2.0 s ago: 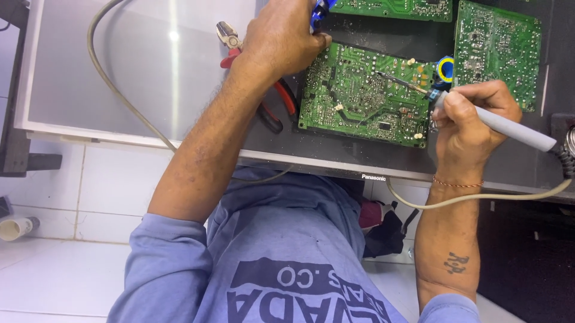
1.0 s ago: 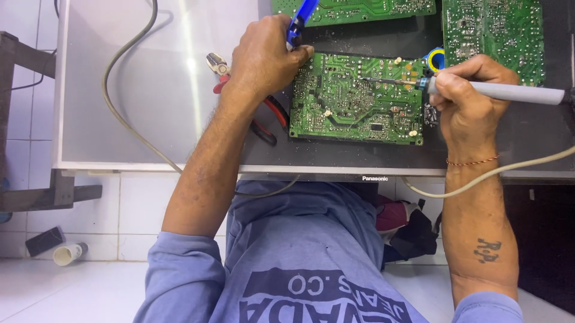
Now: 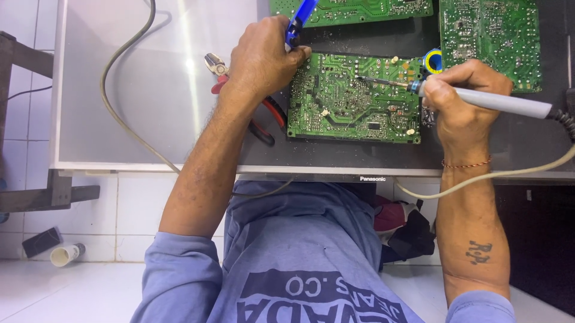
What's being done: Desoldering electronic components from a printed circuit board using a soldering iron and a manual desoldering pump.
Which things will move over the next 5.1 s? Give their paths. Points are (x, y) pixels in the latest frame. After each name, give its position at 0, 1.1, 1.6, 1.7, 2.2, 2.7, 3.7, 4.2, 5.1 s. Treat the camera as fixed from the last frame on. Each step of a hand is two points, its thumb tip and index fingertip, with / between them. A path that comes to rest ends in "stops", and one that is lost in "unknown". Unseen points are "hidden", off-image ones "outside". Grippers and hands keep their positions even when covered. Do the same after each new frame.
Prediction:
grey soldering iron: (463, 95) (463, 91) (456, 110) (451, 115) (438, 125) (469, 74) (459, 100) stops
blue and silver desoldering pump: (295, 28) (295, 30) (297, 29) (298, 29) (299, 27) (304, 21) (308, 17) stops
left hand: (309, 51)/(292, 47) (310, 50)/(293, 41) (309, 49)/(290, 44) (310, 49)/(292, 43) (310, 48)/(294, 34) (312, 47)/(293, 37) (318, 43)/(301, 18) stops
right hand: (430, 81)/(433, 83) (434, 75)/(441, 87) (422, 93)/(429, 92) (417, 96)/(425, 97) (405, 100)/(415, 104) (436, 63)/(444, 71) (429, 83)/(434, 83) stops

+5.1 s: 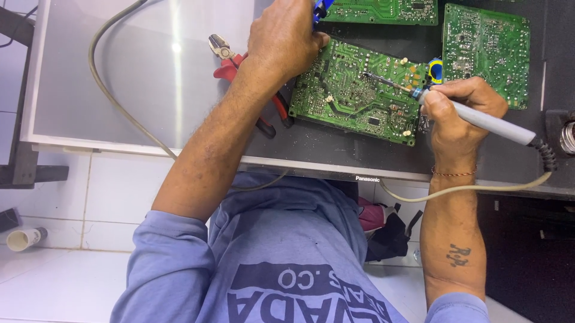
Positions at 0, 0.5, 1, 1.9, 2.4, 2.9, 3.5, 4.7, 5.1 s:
blue and silver desoldering pump: (320, 11) (319, 11) (284, 52) hidden hidden (358, 38) (362, 37) (354, 34) (354, 33)
left hand: (326, 37)/(313, 8) (328, 38)/(315, 6) outside/(333, 1) unknown

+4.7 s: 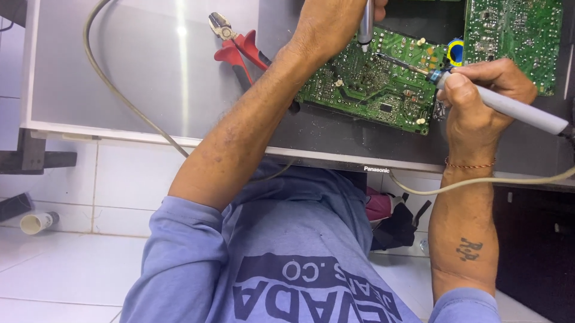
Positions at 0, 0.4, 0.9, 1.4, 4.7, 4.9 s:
grey soldering iron: (479, 94) (474, 95) (472, 95) (474, 94) (473, 97) (505, 93)
blue and silver desoldering pump: (367, 13) (367, 12) (367, 13) (369, 11) outside outside
left hand: outside/(385, 4) outside/(384, 8) outside/(384, 3) outside/(386, 7) (356, 1)/(354, 3) outside
right hand: (454, 76)/(460, 76) (450, 76)/(456, 75) (447, 77)/(453, 76) (451, 77)/(455, 79) (446, 79)/(452, 74) (489, 70)/(495, 73)

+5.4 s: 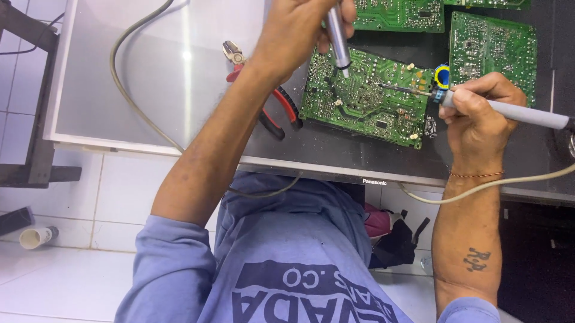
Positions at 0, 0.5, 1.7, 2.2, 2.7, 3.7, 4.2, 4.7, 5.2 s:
grey soldering iron: (481, 106) (494, 94) (471, 108) (466, 107) (465, 108) (465, 113) (467, 104) (469, 106) (464, 111)
blue and silver desoldering pump: (332, 18) (348, 18) (351, 14) (351, 14) (351, 14) (352, 15) (352, 16) (351, 15) (350, 25)
left hand: outside/(350, 17) outside/(365, 19) (371, 9)/outside (370, 9)/(362, 6) (372, 11)/outside (372, 14)/outside (373, 12)/outside (371, 11)/(362, 2) (371, 11)/(359, 28)
right hand: (458, 94)/(460, 95) (475, 85)/(476, 79) (446, 95)/(450, 92) (441, 94)/(444, 92) (440, 93)/(444, 93) (436, 97)/(442, 95) (437, 88)/(441, 95) (443, 89)/(446, 96) (436, 93)/(442, 99)

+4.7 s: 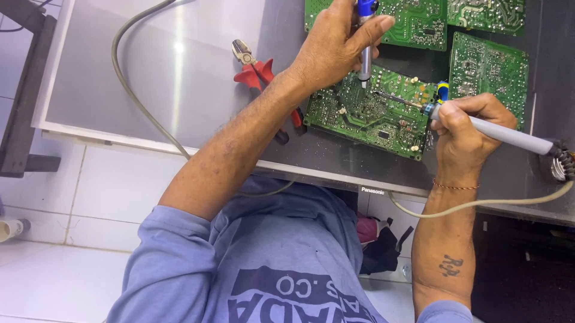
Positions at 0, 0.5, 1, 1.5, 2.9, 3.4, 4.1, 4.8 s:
grey soldering iron: (469, 122) (464, 127) (469, 119) (467, 121) (463, 126) (460, 131) (462, 125) (454, 120)
blue and silver desoldering pump: (366, 25) (364, 35) (365, 30) (365, 28) (365, 33) (364, 33) (355, 35) (337, 53)
left hand: (387, 23)/(376, 14) (388, 23)/(372, 39) (386, 26)/(385, 13) (385, 27)/(387, 12) (386, 24)/(374, 34) (371, 9)/(377, 32) (355, 14)/(368, 39) (353, 15)/(344, 51)
right hand: (445, 104)/(447, 111) (438, 108)/(444, 114) (445, 102)/(448, 110) (445, 105)/(447, 111) (438, 109)/(444, 114) (435, 113)/(440, 113) (440, 112)/(448, 112) (432, 104)/(436, 105)

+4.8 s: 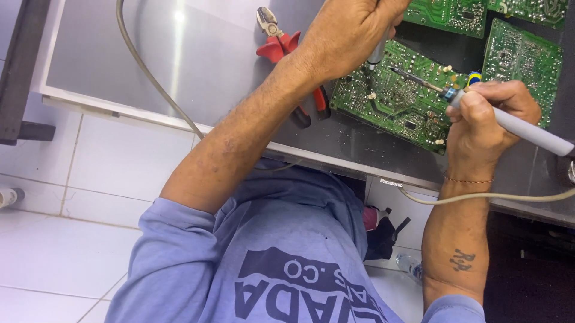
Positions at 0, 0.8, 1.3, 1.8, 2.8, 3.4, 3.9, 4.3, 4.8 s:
grey soldering iron: (491, 115) (477, 114) (476, 115) (478, 117) (471, 117) (473, 115) (475, 114) (480, 117) (490, 118)
blue and silver desoldering pump: (382, 31) (385, 33) (385, 30) (384, 16) hidden hidden (383, 31) (388, 31) (376, 14)
left hand: outside/(388, 29) outside/(391, 27) outside/(391, 29) outside unknown
right hand: (469, 96)/(472, 97) (453, 97)/(459, 98) (450, 98)/(458, 100) (447, 98)/(455, 99) (441, 96)/(449, 98) (448, 96)/(458, 98) (450, 101)/(455, 96) (453, 99)/(458, 96) (471, 98)/(475, 102)

